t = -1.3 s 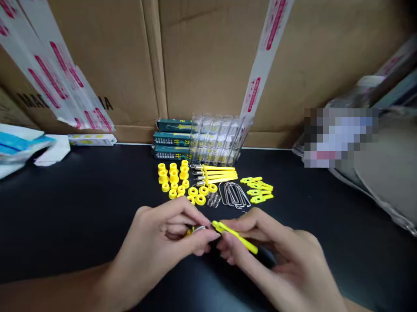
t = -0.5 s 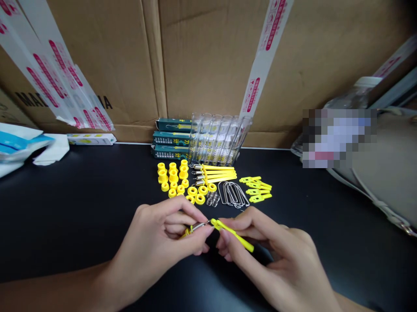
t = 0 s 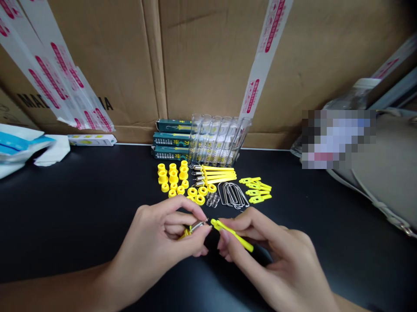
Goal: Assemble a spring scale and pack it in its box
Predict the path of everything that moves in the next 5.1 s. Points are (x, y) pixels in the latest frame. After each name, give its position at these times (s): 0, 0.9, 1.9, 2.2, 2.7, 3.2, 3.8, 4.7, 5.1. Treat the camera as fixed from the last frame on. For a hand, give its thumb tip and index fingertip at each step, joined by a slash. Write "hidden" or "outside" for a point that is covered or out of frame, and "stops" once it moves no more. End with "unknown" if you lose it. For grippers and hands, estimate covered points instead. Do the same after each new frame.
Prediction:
yellow scale rod with metal tip, ring and hook: (192, 230) (191, 230) (191, 230) (192, 229) (187, 228) (192, 235) (194, 241) (206, 232) (200, 240)
flat neon yellow plastic handle: (232, 235) (232, 235) (231, 235) (226, 222) (226, 219) (235, 225) (239, 228) stops
left hand: (212, 228)/(202, 225) (210, 228)/(203, 230) (211, 231)/(204, 233) (211, 228)/(205, 230) (201, 201)/(212, 210) (206, 210)/(210, 214) (210, 238)/(200, 242) (205, 220)/(202, 258) (208, 215)/(188, 256)
right hand: (224, 236)/(225, 244) (224, 236)/(226, 249) (221, 237)/(224, 246) (225, 230)/(222, 220) (226, 228)/(214, 214) (220, 225)/(211, 225) (206, 235)/(213, 241) (209, 225)/(210, 248) (210, 225)/(213, 242)

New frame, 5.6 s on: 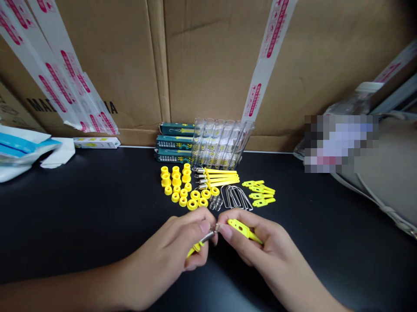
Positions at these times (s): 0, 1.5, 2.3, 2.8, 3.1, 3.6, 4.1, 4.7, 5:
yellow scale rod with metal tip, ring and hook: (198, 246) (198, 254) (201, 247) (197, 238) (199, 239) (198, 246) (196, 248) (202, 258) (200, 255)
flat neon yellow plastic handle: (244, 230) (243, 239) (247, 234) (234, 227) (222, 230) (221, 235) (219, 238) (224, 244) (221, 241)
left hand: (209, 216)/(211, 247) (216, 253)/(215, 260) (216, 244)/(210, 248) (216, 234)/(205, 236) (216, 236)/(204, 243) (216, 242)/(206, 249) (222, 242)/(216, 259) (226, 252)/(222, 277) (221, 251)/(212, 277)
right hand: (216, 224)/(217, 241) (216, 236)/(241, 270) (223, 229)/(220, 243) (228, 227)/(222, 227) (219, 226)/(217, 237) (219, 233)/(220, 249) (217, 233)/(216, 247) (222, 236)/(222, 258) (220, 236)/(219, 253)

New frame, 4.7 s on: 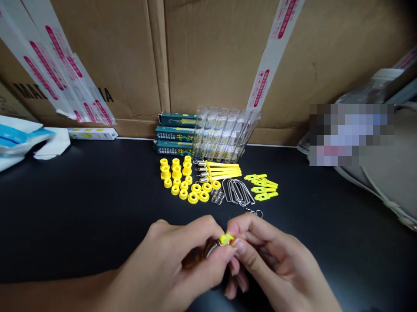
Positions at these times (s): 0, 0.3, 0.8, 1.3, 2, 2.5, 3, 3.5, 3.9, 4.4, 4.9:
yellow scale rod with metal tip, ring and hook: (203, 253) (201, 250) (199, 242) (202, 228) (201, 227) (207, 230) (199, 230) (154, 203) (155, 203) (209, 238) (199, 229)
flat neon yellow plastic handle: (227, 239) (223, 236) (242, 239) (230, 216) (244, 223) (245, 225) (241, 232) (235, 238) (235, 238) (242, 228) (244, 225)
left hand: (228, 248)/(224, 273) (223, 246)/(214, 273) (230, 237)/(202, 243) (218, 223)/(217, 228) (208, 225)/(219, 227) (211, 238)/(210, 242) (205, 233)/(206, 248) (204, 233)/(203, 247) (201, 231)/(201, 251) (214, 236)/(206, 252) (214, 226)/(212, 226)
right hand: (226, 232)/(224, 254) (223, 231)/(220, 248) (235, 239)/(224, 234) (232, 221)/(228, 223) (229, 228)/(220, 229) (220, 227)/(221, 241) (221, 233)/(224, 256) (218, 239)/(218, 262) (215, 233)/(219, 263) (218, 230)/(216, 240) (220, 225)/(216, 236)

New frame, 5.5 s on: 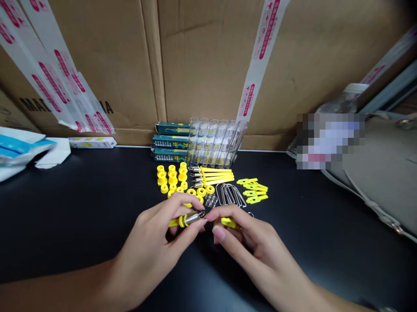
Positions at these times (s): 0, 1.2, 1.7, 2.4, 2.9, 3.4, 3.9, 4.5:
yellow scale rod with metal tip, ring and hook: (183, 221) (148, 211) stops
flat neon yellow plastic handle: (229, 223) (228, 238) (227, 227) (217, 246) (216, 250) (216, 250) stops
left hand: (199, 219)/(202, 211) (194, 231)/(192, 251) (192, 229)/(195, 250) (190, 236)/(191, 256) (189, 237)/(193, 256) (189, 241)/(195, 259) (189, 241)/(196, 257) (190, 245)/(197, 261)
right hand: (213, 229)/(204, 226) (212, 246)/(204, 241) (227, 231)/(214, 222) (213, 252)/(219, 260) (215, 253)/(220, 266) (222, 257)/(220, 263) (218, 256)/(219, 264) (224, 260)/(221, 261)

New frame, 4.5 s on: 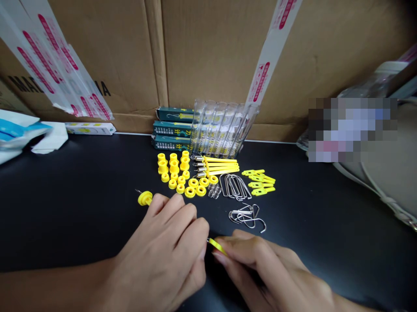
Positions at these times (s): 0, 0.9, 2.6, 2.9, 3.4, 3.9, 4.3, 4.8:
yellow scale rod with metal tip, ring and hook: (145, 198) (151, 198) (151, 198) (152, 198) (151, 198) (150, 201) (147, 208) (152, 192)
flat neon yellow plastic handle: (218, 246) (237, 255) (235, 259) (233, 252) (235, 255) (228, 246) (224, 231) (219, 217)
left hand: (190, 237)/(197, 253) (196, 224)/(198, 247) (193, 233)/(195, 254) (193, 232)/(197, 256) (192, 231)/(200, 249) (194, 227)/(203, 245) (197, 226)/(209, 236) (196, 215)/(208, 228)
right hand: (227, 254)/(223, 254) (238, 249)/(227, 261) (230, 251)/(223, 243) (223, 250)/(220, 256) (226, 251)/(225, 260) (222, 245)/(215, 243) (226, 240)/(216, 240) (225, 219)/(207, 222)

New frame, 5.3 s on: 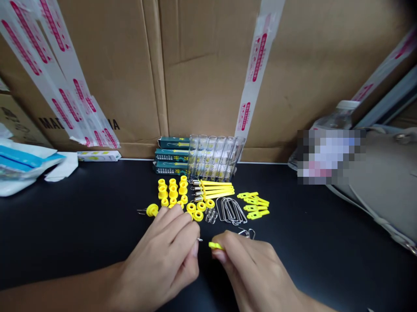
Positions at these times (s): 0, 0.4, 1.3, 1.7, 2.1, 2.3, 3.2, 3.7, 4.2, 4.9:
flat neon yellow plastic handle: (216, 246) (215, 250) (211, 251) (209, 253) (210, 249) (209, 250) (215, 249) (213, 251) (223, 256) (231, 277)
left hand: (188, 234)/(194, 254) (187, 240)/(191, 264) (191, 241)/(194, 262) (190, 245)/(194, 266) (191, 242)/(192, 266) (192, 244)/(194, 266) (192, 238)/(195, 260) (192, 241)/(193, 264) (193, 241)/(195, 265) (194, 246)/(195, 268)
right hand: (222, 251)/(221, 275) (220, 252)/(217, 274) (214, 254)/(217, 284) (219, 257)/(221, 285) (216, 256)/(219, 283) (216, 252)/(220, 281) (221, 244)/(213, 251) (223, 247)/(214, 252) (212, 253)/(208, 252) (215, 260)/(213, 261)

